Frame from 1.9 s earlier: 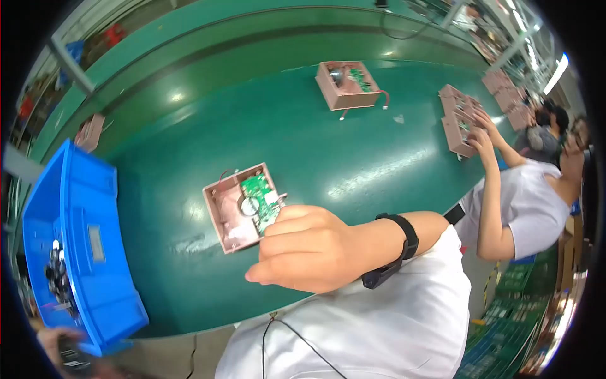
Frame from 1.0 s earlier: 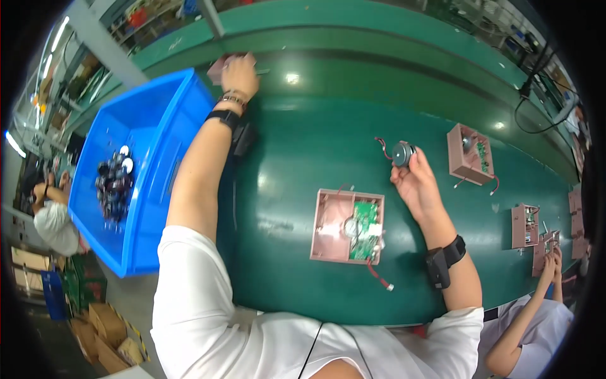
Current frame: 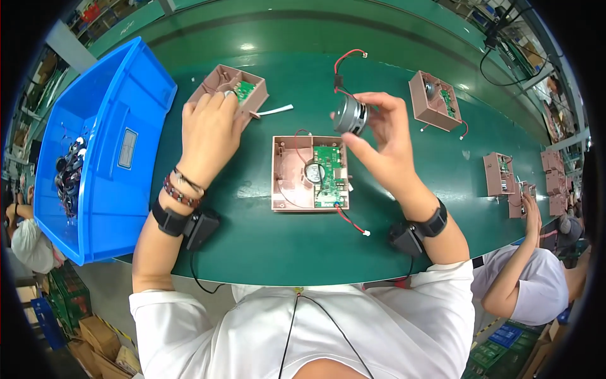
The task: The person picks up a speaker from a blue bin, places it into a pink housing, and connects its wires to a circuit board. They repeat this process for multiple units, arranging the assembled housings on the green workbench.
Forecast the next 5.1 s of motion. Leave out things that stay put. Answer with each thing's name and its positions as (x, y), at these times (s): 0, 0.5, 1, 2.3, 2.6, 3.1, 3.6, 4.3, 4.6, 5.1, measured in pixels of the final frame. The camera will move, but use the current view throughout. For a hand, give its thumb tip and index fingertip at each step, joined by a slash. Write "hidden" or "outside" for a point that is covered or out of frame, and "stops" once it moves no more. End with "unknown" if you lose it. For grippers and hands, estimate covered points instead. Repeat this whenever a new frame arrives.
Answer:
pink housing with circuit board: (310, 173) (310, 173) (310, 173) (310, 171) (309, 188) (311, 194) (309, 192) (314, 195) (312, 195) (291, 192)
round speaker with red and black wires: (350, 115) (280, 220) (290, 213) (303, 150) (291, 172) (288, 181) (286, 177) (289, 179) (290, 178) (283, 180)
left hand: (240, 115)/(235, 104) (257, 216)/(255, 201) (276, 260)/(277, 211) (284, 225)/(285, 202) (278, 240)/(284, 232) (280, 245)/(280, 243) (283, 241)/(280, 231) (290, 253)/(286, 223) (292, 237)/(287, 199) (234, 211)/(253, 197)
right hand: (344, 138)/(361, 97) (308, 236)/(280, 225) (287, 251)/(266, 239) (315, 176)/(319, 140) (309, 202)/(306, 165) (303, 209)/(301, 170) (300, 202)/(298, 168) (306, 206)/(302, 169) (307, 207)/(305, 175) (279, 198)/(277, 184)

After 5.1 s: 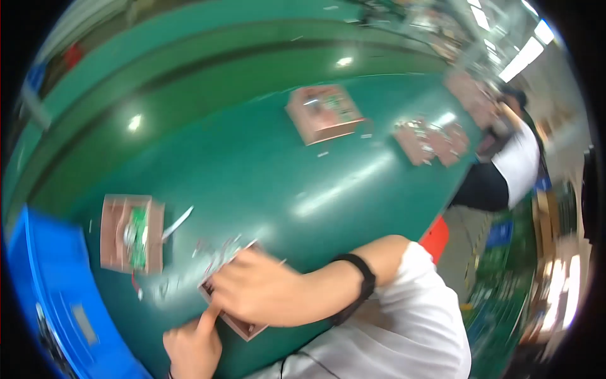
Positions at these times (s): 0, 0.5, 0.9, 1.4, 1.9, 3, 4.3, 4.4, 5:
pink housing with circuit board: (241, 296) (254, 292) stops
left hand: (205, 324)/(213, 305) (200, 309)/(192, 290) (203, 295)/(199, 277) (178, 263)/(167, 243) (186, 256)/(183, 250) (234, 270)/(215, 260) (241, 295)/(226, 279) (243, 295)/(228, 281) (235, 288)/(230, 283)
right hand: (235, 301)/(226, 291) (212, 238)/(195, 239) (191, 220)/(188, 218) (184, 249)/(176, 226) (210, 237)/(194, 226) (224, 250)/(223, 242) (257, 266)/(253, 264) (257, 265)/(253, 263) (261, 275)/(259, 270)

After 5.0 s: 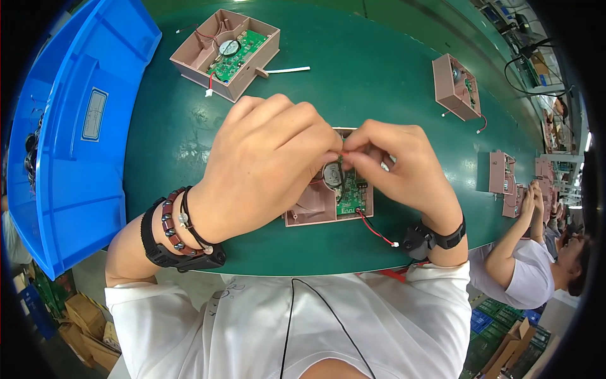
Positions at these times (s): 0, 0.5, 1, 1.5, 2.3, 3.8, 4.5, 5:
pink housing with circuit board: (329, 177) (329, 177) (329, 177) (331, 178) (328, 176) (330, 176) (329, 173) (459, 183)
round speaker with red and black wires: (304, 160) (304, 160) (304, 160) (304, 160) hidden (307, 163) (313, 165) (457, 167)
left hand: (318, 157)/(323, 146) (316, 169)/(323, 111) (311, 175)/(316, 119) (316, 172)/(317, 117) (314, 140)/(313, 135) (277, 112)/(277, 108) (263, 135)/(285, 131) (189, 100)/(197, 67)
right hand: (346, 164)/(348, 157) (337, 151)/(339, 147) (344, 146)/(349, 142) (345, 136)/(347, 131) (340, 140)/(342, 137) (316, 228)/(323, 215) (305, 215)/(310, 211) (420, 205)/(433, 208)

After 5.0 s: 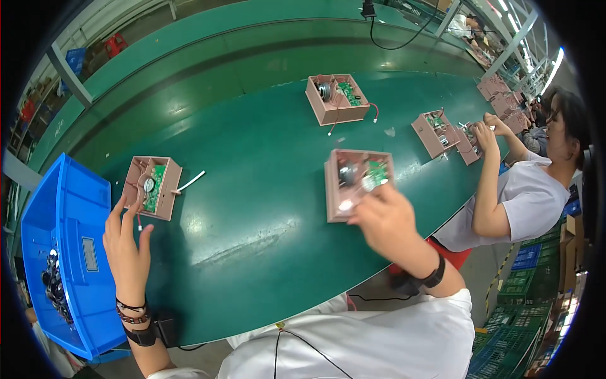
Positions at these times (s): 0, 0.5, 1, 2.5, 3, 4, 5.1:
pink housing with circuit board: (360, 186) (394, 149) stops
pink housing with circuit board and white ribbon: (151, 188) (170, 197) (222, 245) (247, 247) (260, 260) (246, 261) (260, 251)
round speaker with red and black wires: (347, 174) (389, 141) stops
round speaker with red and black wires: hidden hidden hidden (26, 243) (86, 323) (217, 220) (243, 254)
left hand: (144, 229)/(138, 207) (165, 238)/(161, 228) (223, 291)/(218, 281) (35, 247)/(25, 238) (92, 329)/(66, 299) (233, 241)/(200, 224) (250, 298)/(251, 294)
right hand: (352, 222)/(363, 218) (399, 169)/(407, 164) (255, 251)/(240, 234) (259, 235)/(246, 239) (263, 264)/(256, 263) (243, 232)/(224, 191) (267, 268)/(243, 240)

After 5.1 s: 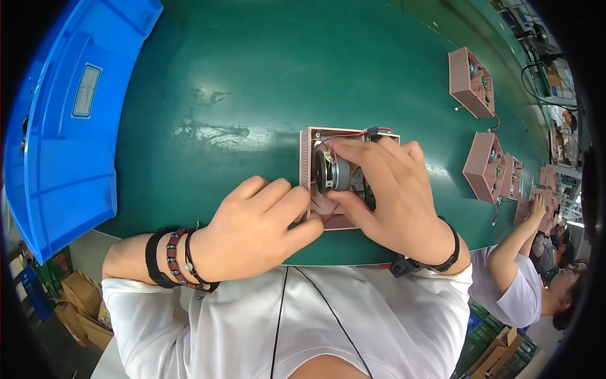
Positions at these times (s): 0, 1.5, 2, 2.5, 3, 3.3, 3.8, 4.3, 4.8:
round speaker with red and black wires: (332, 173) (327, 164) (328, 166) (332, 164) (326, 161) stops
left hand: (295, 225)/(303, 222) (303, 217)/(327, 190) (269, 192)/(311, 177) (276, 176)/(313, 174) (279, 186)/(317, 168) (282, 188)/(322, 166) (292, 155)/(324, 144) outside outside
right hand: (339, 200)/(341, 156) (334, 189)/(333, 136) (336, 190)/(338, 145) (343, 193)/(349, 151) (379, 145)/(386, 139) (371, 142)/(382, 145) (415, 135)/(418, 133) (373, 177)/(378, 169) (381, 183)/(389, 170)

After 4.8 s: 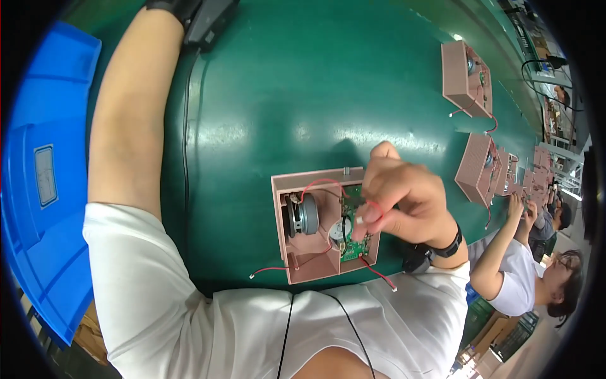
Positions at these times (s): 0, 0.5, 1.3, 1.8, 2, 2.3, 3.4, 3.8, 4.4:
pink housing with circuit board and white ribbon: hidden hidden (354, 98) (348, 82) (352, 78) (354, 69) (333, 69) (324, 70) (331, 63)
left hand: outside outside (357, 76)/(362, 65) (353, 75)/(360, 61) (356, 71)/(361, 57) (349, 75)/(355, 61) unknown
right hand: (364, 236)/(373, 222) (367, 206)/(376, 196) (350, 191)/(358, 188) (356, 191)/(362, 192) (362, 191)/(367, 188) (368, 200)/(370, 192) (354, 220)/(367, 220) (358, 236)/(369, 228) (364, 194)/(365, 194)

